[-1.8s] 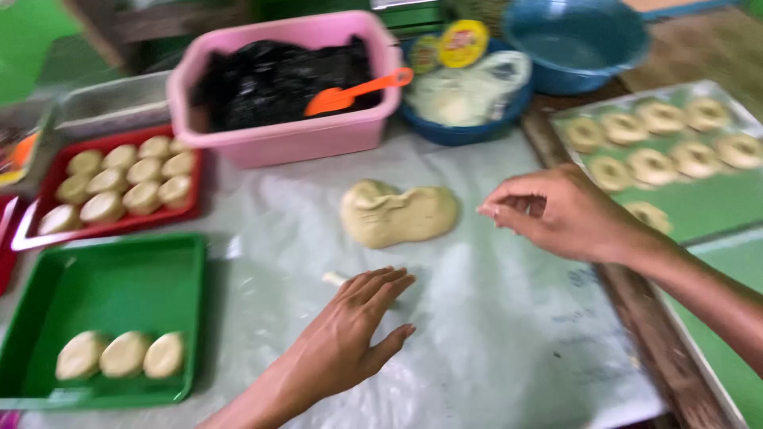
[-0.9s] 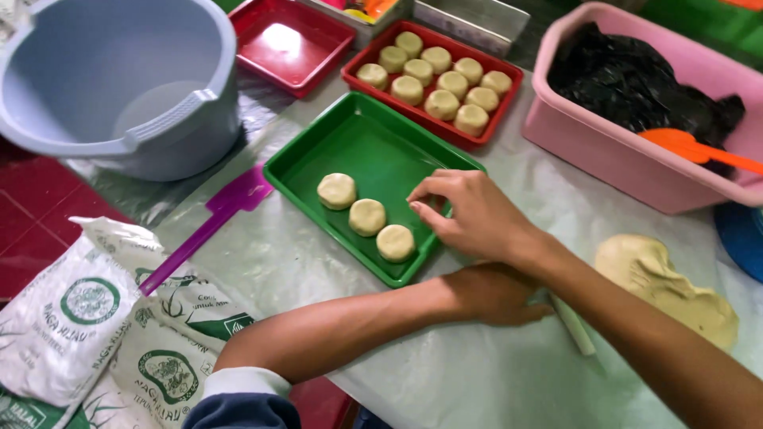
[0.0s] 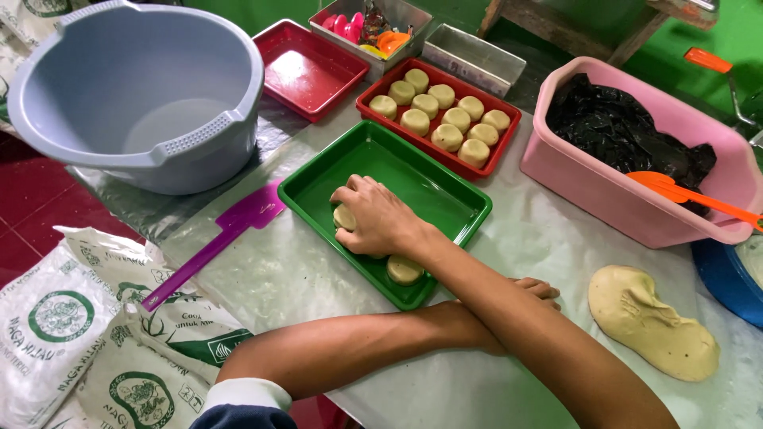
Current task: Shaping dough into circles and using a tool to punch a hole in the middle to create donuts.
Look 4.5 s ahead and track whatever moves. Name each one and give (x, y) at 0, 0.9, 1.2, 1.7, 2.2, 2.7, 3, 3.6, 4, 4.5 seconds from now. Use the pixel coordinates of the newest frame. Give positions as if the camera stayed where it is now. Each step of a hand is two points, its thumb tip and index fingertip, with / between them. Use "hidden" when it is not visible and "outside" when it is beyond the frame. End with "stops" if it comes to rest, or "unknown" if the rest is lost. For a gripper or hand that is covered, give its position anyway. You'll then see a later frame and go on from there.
small round dough piece: (347, 216) (384, 213) (513, 255) (537, 273) (544, 290) (548, 305) (532, 286) (536, 305) (544, 310) (540, 311)
white hole-punch tube: (571, 353) (571, 353) (571, 353) (571, 353) (571, 353) (571, 353) (571, 353) (608, 296) (596, 295) (584, 302)
left hand: (490, 283)/(497, 278) (531, 314)/(540, 310) (530, 266)/(544, 249) (560, 271)/(552, 260) (588, 316)/(577, 292) (576, 343)/(571, 287) (565, 325)/(570, 265) (560, 334)/(568, 296) (573, 341)/(577, 300) (560, 343)/(559, 302)
right hand: (342, 233)/(337, 204) (389, 218)/(388, 192) (540, 248)/(538, 226) (575, 297)/(576, 261) (564, 315)/(574, 270) (549, 317)/(564, 289) (589, 346)/(605, 266) (616, 303)/(622, 265) (612, 300)/(623, 272) (596, 310)/(604, 288)

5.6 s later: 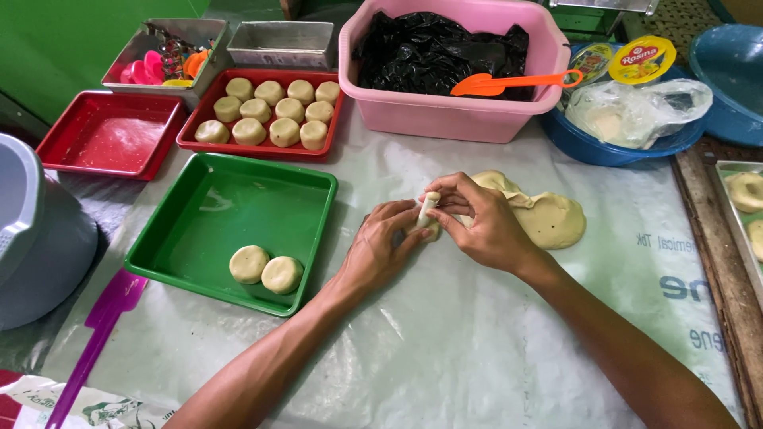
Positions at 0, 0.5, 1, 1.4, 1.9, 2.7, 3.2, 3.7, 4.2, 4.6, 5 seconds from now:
white hole-punch tube: (427, 210) (427, 209) (423, 211) (423, 212) (420, 213) (419, 219) (412, 220) (416, 217) stops
left hand: (427, 236)/(424, 220) (428, 249)/(416, 211) (427, 249)/(416, 211) (429, 250)/(418, 213) (427, 245)/(420, 213) (426, 245)/(418, 215) (423, 244)/(416, 215) (418, 242)/(413, 212) (429, 257)/(407, 212) (428, 257)/(408, 213) (428, 265)/(407, 215)
right hand: (429, 212)/(428, 188) (429, 211)/(428, 187) (425, 216)/(422, 194) (421, 214)/(420, 196) (423, 209)/(418, 197) (423, 215)/(415, 206) (413, 220)/(409, 210) (410, 221)/(415, 208) stops

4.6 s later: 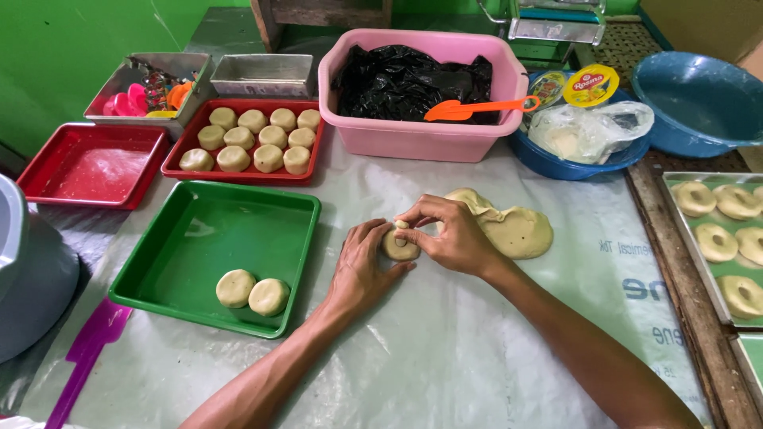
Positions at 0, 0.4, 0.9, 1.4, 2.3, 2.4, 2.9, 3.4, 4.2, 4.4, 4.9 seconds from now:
white hole-punch tube: (401, 232) (403, 233) (403, 233) (404, 233) (403, 234) (401, 236) (403, 235) (406, 225) (437, 295) stops
left hand: (414, 270)/(393, 228) (414, 278)/(392, 231) (409, 280)/(388, 230) (410, 282)/(389, 231) (405, 277)/(387, 234) (406, 273)/(389, 234) (406, 274)/(390, 234) (406, 269)/(390, 232) (402, 251)/(390, 231) (397, 255)/(386, 226) (398, 253)/(366, 209)
right hand: (396, 236)/(397, 224) (396, 233)/(401, 223) (398, 233)/(405, 225) (399, 233)/(407, 224) (402, 238)/(397, 219) (402, 239)/(395, 226) (396, 242)/(398, 229) (400, 223)/(408, 216) (412, 242)/(403, 229) (410, 245)/(401, 234) (400, 245)/(396, 234)

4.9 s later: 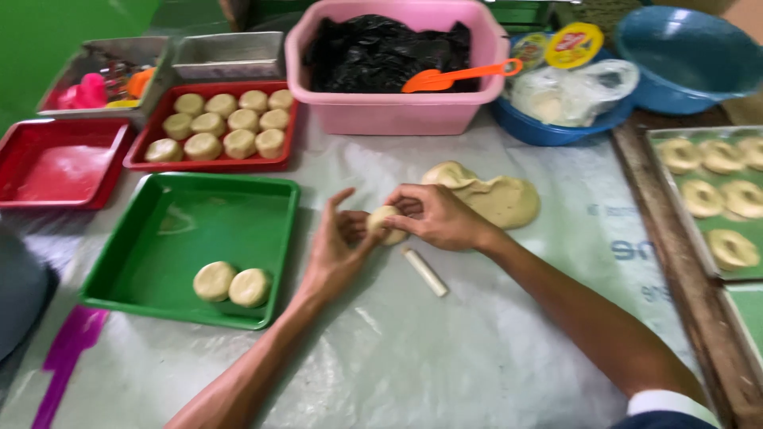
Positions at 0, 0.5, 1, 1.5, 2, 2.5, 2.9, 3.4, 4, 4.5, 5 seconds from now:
small round dough piece: (386, 225) (483, 171) outside outside outside stops
large dough lump: (483, 197) (483, 197) (483, 197) (483, 197) (483, 197) (483, 197) (479, 199) (473, 200) (484, 196) (536, 186) (526, 192)
left hand: (384, 232)/(350, 190) (480, 212)/(469, 176) (712, 345)/(710, 295) (727, 370)/(726, 318) (662, 341)/(657, 296) (519, 209)/(515, 182) (466, 237)/(425, 159) (470, 232)/(438, 165) (486, 217)/(450, 158) (540, 211)/(501, 152) (508, 214)/(488, 157)
right hand: (385, 224)/(381, 213) (502, 156)/(492, 143) outside outside outside (732, 195)/(729, 181) (513, 185)/(518, 177) (485, 167)/(502, 187) (481, 203)/(490, 176) (538, 179)/(545, 164) (545, 166)/(551, 170)

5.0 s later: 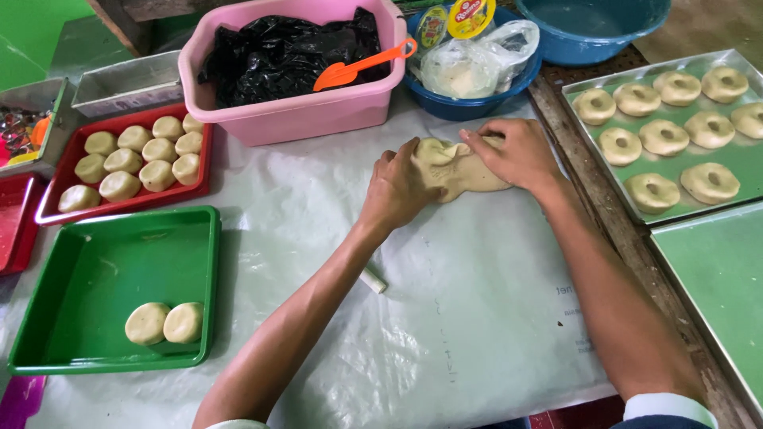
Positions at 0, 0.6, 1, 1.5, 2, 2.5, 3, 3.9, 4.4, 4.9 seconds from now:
small round dough piece: (148, 323) (148, 323) (148, 323) (148, 323) (157, 339) (145, 350) (242, 230) (322, 207) (334, 225) (344, 235)
left hand: (444, 195)/(415, 141) (381, 263)/(367, 216) (355, 254)/(338, 229) (382, 261)/(374, 240) (365, 263)/(362, 245) (362, 266)/(361, 248) (317, 222)/(324, 212) (320, 219)/(317, 199) (342, 236)/(329, 206) (335, 233)/(320, 202)
right hand: (468, 141)/(477, 143) (409, 141)/(408, 138) (199, 283)/(193, 273) (117, 374)/(102, 348) (159, 357)/(134, 338) (145, 371)/(122, 358) (210, 246)/(197, 199) (307, 232)/(306, 189) (319, 237)/(300, 215) (312, 254)/(309, 236)

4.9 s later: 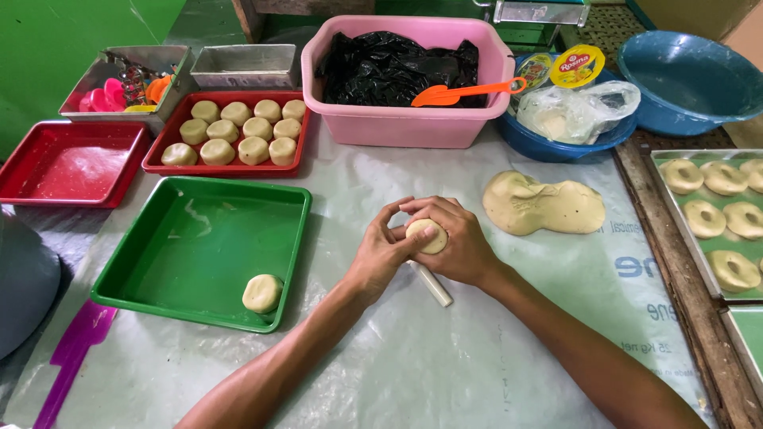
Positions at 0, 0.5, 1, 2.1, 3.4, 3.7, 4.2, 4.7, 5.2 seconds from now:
small round dough piece: (426, 236) (417, 224) (415, 225) (397, 213) (419, 239) (420, 239) (416, 237) (422, 243) (423, 245)
white hole-punch tube: (430, 281) (430, 281) (430, 281) (430, 281) (423, 221) (422, 225) (421, 224) (423, 227) (424, 233)
left hand: (431, 230)/(410, 200) (423, 224)/(396, 185) (426, 232)/(392, 184) (420, 237)/(398, 194) (433, 263)/(419, 223) (430, 264)/(419, 227) (428, 247)/(422, 219) (421, 237)/(420, 224) (420, 242)/(416, 232)
right hand: (403, 245)/(408, 227) (409, 246)/(403, 189) (406, 243)/(404, 209) (419, 279)/(441, 254) (425, 221)/(420, 202) (425, 227)/(419, 211) (422, 223)/(420, 213) (422, 225)/(417, 215) (423, 232)/(419, 228)

